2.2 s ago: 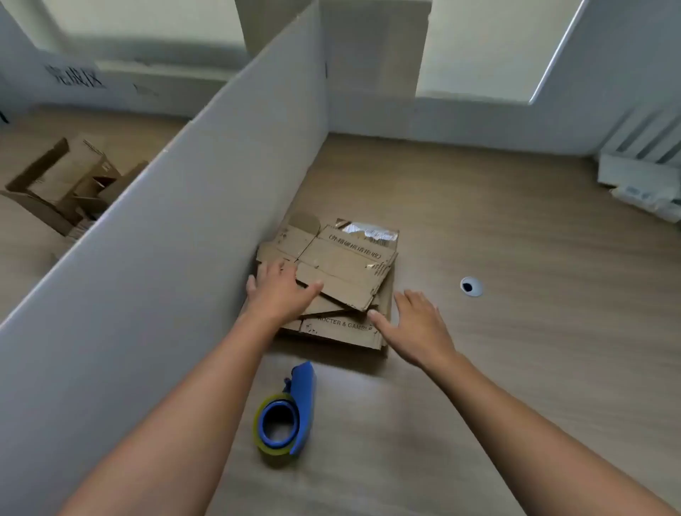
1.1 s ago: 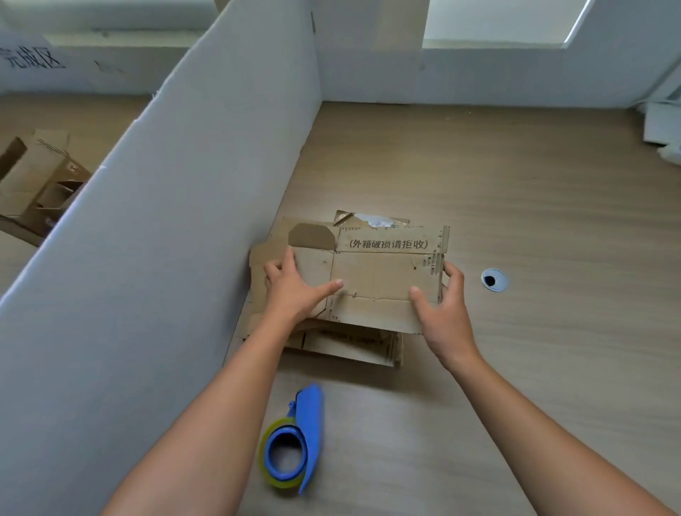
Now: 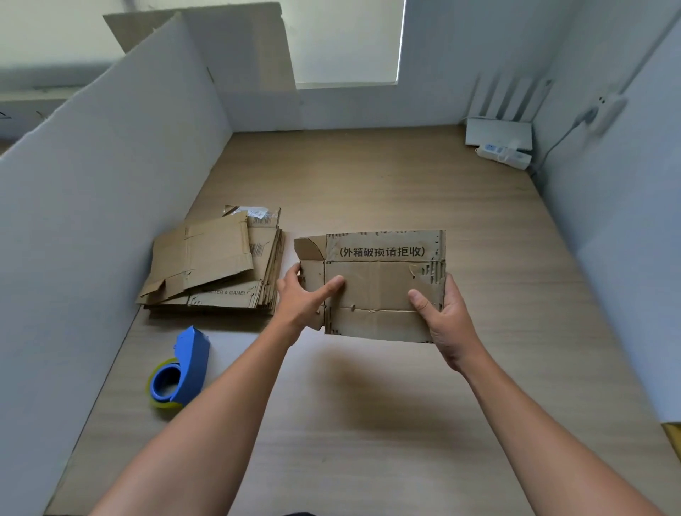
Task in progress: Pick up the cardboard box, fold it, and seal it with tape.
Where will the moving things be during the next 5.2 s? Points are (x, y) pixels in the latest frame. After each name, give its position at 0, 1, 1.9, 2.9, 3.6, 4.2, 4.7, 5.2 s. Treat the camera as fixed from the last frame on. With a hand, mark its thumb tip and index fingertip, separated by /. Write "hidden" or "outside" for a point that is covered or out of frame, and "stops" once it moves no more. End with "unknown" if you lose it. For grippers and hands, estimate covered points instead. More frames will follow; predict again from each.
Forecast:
small printed cardboard box: (372, 285) (366, 317) (374, 342) (370, 337) (363, 343) (361, 341) (362, 343) (361, 351)
left hand: (342, 280)/(303, 263) (316, 273)/(322, 285) (333, 315)/(325, 298) (329, 321)/(328, 305) (322, 332)/(335, 324) (337, 343)/(332, 325) (335, 338)/(318, 311) (333, 328)/(319, 321)
right hand: (410, 292)/(416, 274) (402, 331)/(395, 322) (389, 334)/(379, 324) (411, 330)/(413, 309) (404, 348)/(396, 326) (390, 347)/(389, 321) (391, 344)/(400, 309) (398, 328)/(394, 325)

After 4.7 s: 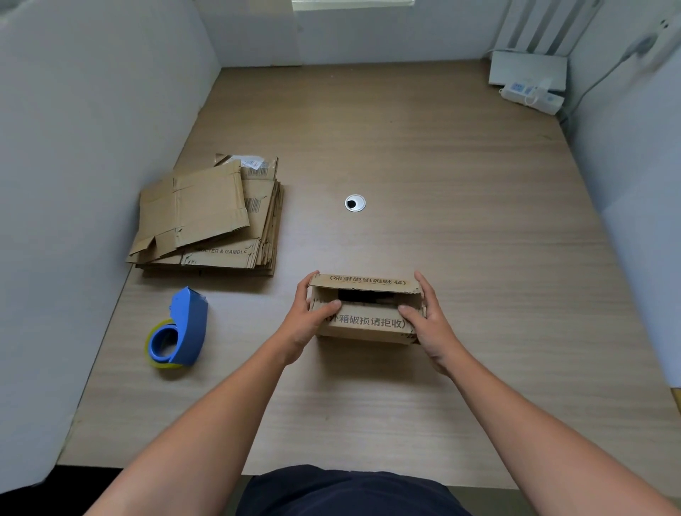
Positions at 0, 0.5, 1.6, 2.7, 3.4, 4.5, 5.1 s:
small printed cardboard box: (367, 307) (367, 316) (356, 317) (333, 294) (328, 306) stops
blue tape dispenser: (179, 330) (179, 330) (179, 330) (179, 330) (175, 325) (301, 303) (306, 305)
left hand: (339, 302)/(321, 273) (337, 293)/(322, 284) (329, 305)/(313, 285) (297, 301)/(289, 274) (206, 338)/(182, 306) (292, 324)/(309, 302) (293, 322)/(312, 291)
right hand: (399, 309)/(410, 273) (408, 293)/(403, 290) (390, 313)/(400, 289) (326, 312)/(337, 278) (293, 313)/(302, 280) (340, 278)/(330, 267) (337, 294)/(331, 294)

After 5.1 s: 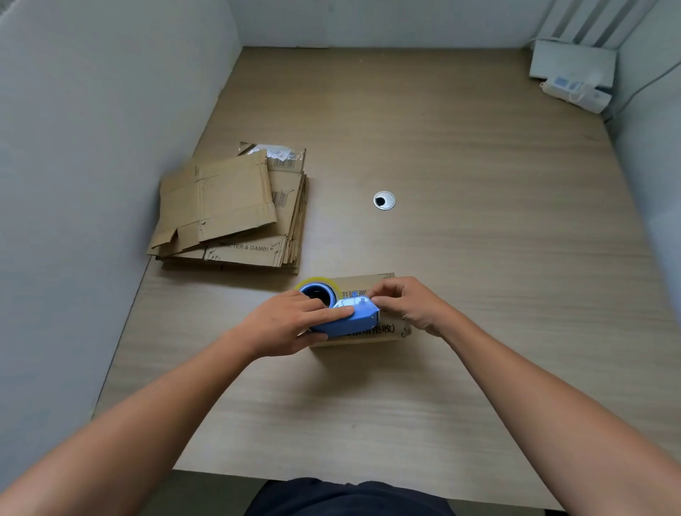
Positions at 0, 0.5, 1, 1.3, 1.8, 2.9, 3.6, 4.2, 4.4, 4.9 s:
small printed cardboard box: (367, 312) (367, 312) (367, 312) (367, 312) (367, 312) (367, 312) (367, 312) (367, 312) (357, 305) (353, 304)
blue tape dispenser: (339, 311) (340, 305) (336, 300) (307, 309) (303, 308) (319, 303) (321, 308) stops
left hand: (326, 328)/(348, 298) (330, 321)/(349, 292) (335, 310)/(344, 271) (304, 317)/(314, 279) (305, 324)/(306, 280) (312, 327)/(326, 296) (315, 331)/(329, 300) stops
right hand: (373, 301)/(366, 301) (375, 299)/(373, 301) (373, 288)/(374, 296) (376, 285)/(380, 294) (377, 289)/(382, 293) (398, 303)/(405, 314) (406, 304)/(408, 312) (401, 302)/(397, 308) (398, 300)/(395, 294) (376, 300)/(374, 275)

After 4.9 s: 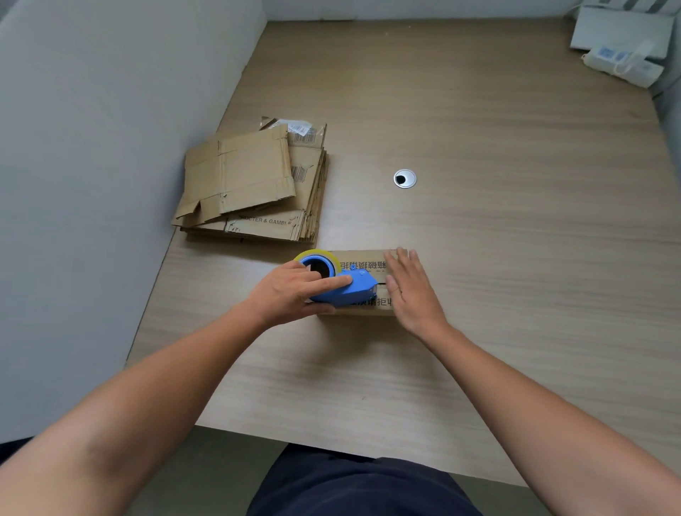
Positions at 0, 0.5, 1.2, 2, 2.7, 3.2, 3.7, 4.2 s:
small printed cardboard box: (367, 280) (348, 276) (321, 270) (296, 267) (283, 269) stops
blue tape dispenser: (337, 281) (338, 283) (285, 268) (262, 265) (247, 266) (249, 274) (257, 275) (264, 274)
left hand: (332, 301)/(346, 268) (332, 295)/(347, 264) (289, 267)/(301, 244) (269, 268)/(279, 243) (246, 265)/(260, 248) (253, 276)/(268, 256) (267, 274)/(276, 258) (271, 273)/(282, 253)
right hand: (390, 276)/(389, 251) (385, 277)/(395, 250) (384, 275)/(395, 249) (372, 286)/(361, 249) (336, 273)/(357, 243) (337, 273)/(356, 244) stops

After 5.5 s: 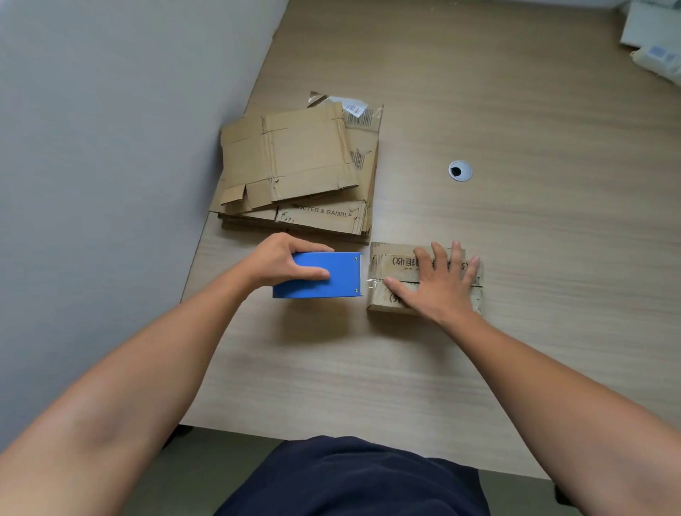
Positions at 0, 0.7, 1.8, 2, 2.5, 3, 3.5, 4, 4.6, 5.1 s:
small printed cardboard box: (424, 280) (424, 279) (425, 287) (429, 287) (452, 275) (473, 282) stops
blue tape dispenser: (318, 275) (334, 272) (306, 271) (310, 270) (344, 262) (400, 272) (465, 299) (475, 302) (462, 300) (442, 288)
left hand: (329, 274)/(332, 256) (338, 279)/(343, 253) (313, 270)/(312, 242) (320, 270)/(315, 242) (354, 263)/(352, 232) (408, 274)/(410, 240) (474, 300)/(474, 261) (483, 302)/(495, 262) (477, 299)/(479, 256) (446, 285)/(457, 252)
right hand: (389, 277)/(418, 252) (388, 274)/(416, 249) (370, 282)/(395, 263) (372, 298)/(391, 269) (420, 319)/(424, 281) (471, 276)/(458, 272) (494, 291)/(484, 287) (506, 291)/(497, 292) (495, 284)/(488, 290) (489, 278)/(484, 286)

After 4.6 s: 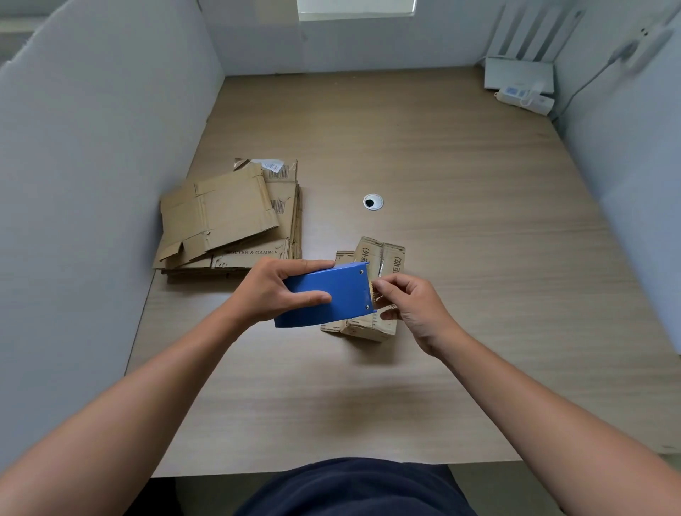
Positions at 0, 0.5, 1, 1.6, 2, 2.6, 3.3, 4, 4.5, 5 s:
small printed cardboard box: (371, 289) (371, 289) (371, 289) (371, 289) (371, 289) (371, 289) (371, 289) (348, 289) (348, 277) (346, 275)
blue tape dispenser: (325, 295) (318, 291) (297, 302) (309, 308) (310, 305) (304, 311) (292, 317) (277, 314) (287, 310) (270, 310)
left hand: (330, 291)/(336, 260) (318, 287)/(326, 261) (303, 296)/(315, 276) (321, 306)/(329, 287) (322, 303)/(329, 287) (313, 310)/(320, 294) (299, 313)/(304, 298) (283, 312)/(291, 295) (294, 309)/(298, 290) (278, 308)/(284, 293)
right hand: (376, 284)/(370, 289) (375, 281)/(370, 288) (401, 307)/(395, 312) (409, 328)/(401, 338) (404, 328)/(396, 337) (399, 328)/(396, 333) (378, 333)/(384, 346) (334, 328)/(336, 300) (342, 318)/(336, 292) (342, 315)/(337, 295)

